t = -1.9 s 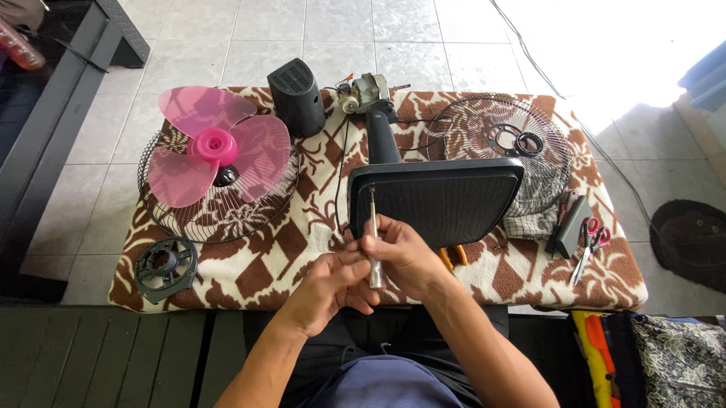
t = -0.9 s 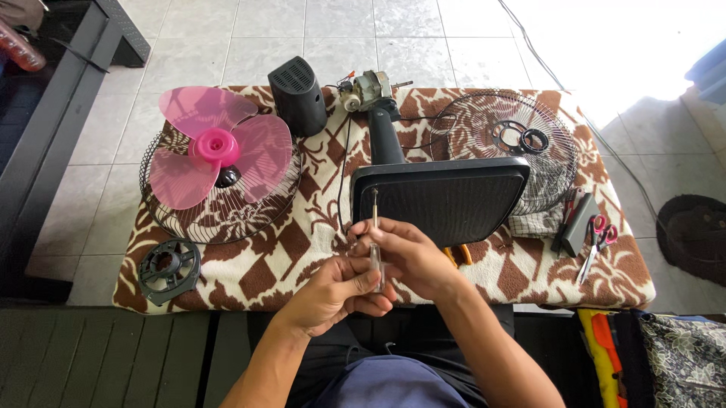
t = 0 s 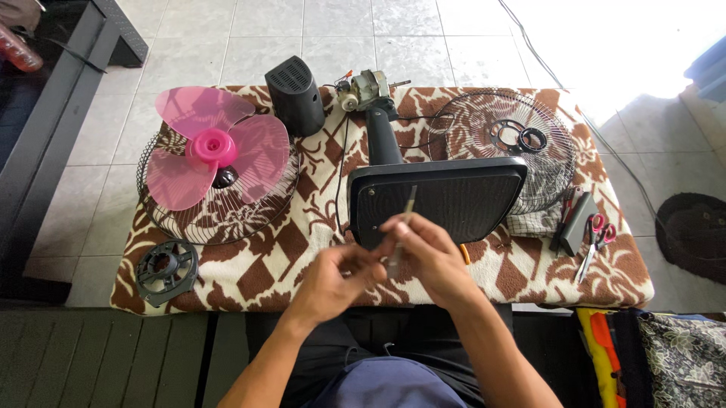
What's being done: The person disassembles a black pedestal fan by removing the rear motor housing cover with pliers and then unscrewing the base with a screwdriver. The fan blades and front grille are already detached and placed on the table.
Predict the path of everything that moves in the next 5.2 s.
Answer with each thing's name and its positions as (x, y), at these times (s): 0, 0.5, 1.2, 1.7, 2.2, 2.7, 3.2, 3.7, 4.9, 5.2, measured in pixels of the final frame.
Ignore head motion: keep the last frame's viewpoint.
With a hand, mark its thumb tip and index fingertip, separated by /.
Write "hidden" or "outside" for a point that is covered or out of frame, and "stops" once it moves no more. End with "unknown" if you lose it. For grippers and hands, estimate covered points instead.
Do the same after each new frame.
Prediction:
clear-handled screwdriver: (402, 232) (426, 240) (458, 255) (518, 267) (522, 240) (413, 284) (377, 275) (378, 274) (376, 258) (369, 268)
left hand: (383, 275)/(378, 272) (368, 200)/(373, 191) (439, 263)/(436, 256) (475, 276)/(473, 271) (456, 263)/(451, 261) (378, 232)/(334, 198) (372, 232)/(340, 191) (375, 235)/(345, 191) (376, 231)/(356, 194) (370, 234)/(349, 191)
right hand: (402, 227)/(385, 230) (425, 232)/(411, 237) (444, 253)/(433, 255) (499, 256)/(499, 259) (503, 240)/(518, 243) (416, 278)/(406, 275) (382, 264)/(363, 263) (387, 261)/(365, 260) (376, 256)/(369, 258) (371, 260)/(359, 255)

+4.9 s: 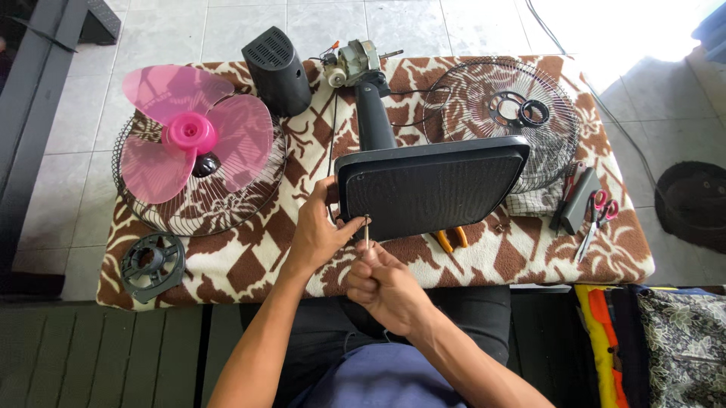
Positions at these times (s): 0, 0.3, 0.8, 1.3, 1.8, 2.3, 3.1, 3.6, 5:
clear-handled screwdriver: (366, 249) (359, 260) (363, 262) (368, 262) (366, 261) (364, 264) (368, 265) (371, 266) (379, 269)
left hand: (366, 220)/(343, 181) (359, 224)/(334, 179) (368, 230)/(370, 236) (370, 227)/(376, 237) (368, 231)/(371, 238) (364, 230)/(376, 233) (363, 229)/(377, 231) stops
right hand: (366, 248)/(359, 250) (361, 252)/(348, 246) (352, 257)/(361, 254) (369, 269)/(368, 252) (354, 267)/(350, 256) (367, 267)/(358, 269) (371, 281)/(362, 277) (372, 274)/(361, 271) (376, 279)/(373, 277)

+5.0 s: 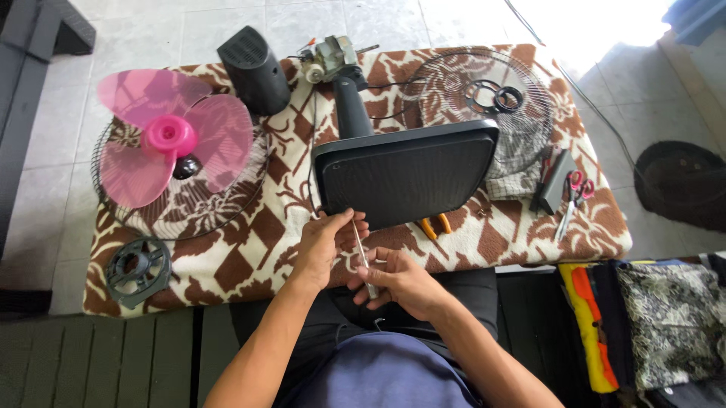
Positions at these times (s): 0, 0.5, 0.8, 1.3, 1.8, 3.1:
clear-handled screwdriver: (363, 258) (501, 264) (541, 271) (536, 277) (446, 289) (361, 276)
left hand: (348, 211)/(360, 218) (477, 238)/(471, 238) (513, 221)/(503, 225) (515, 233)/(498, 228) (432, 253)/(428, 254) (355, 249)/(359, 249)
right hand: (360, 268)/(358, 267) (503, 278)/(494, 272) (537, 283)/(531, 278) (534, 288)/(529, 283) (448, 291)/(437, 281) (365, 276)/(350, 273)

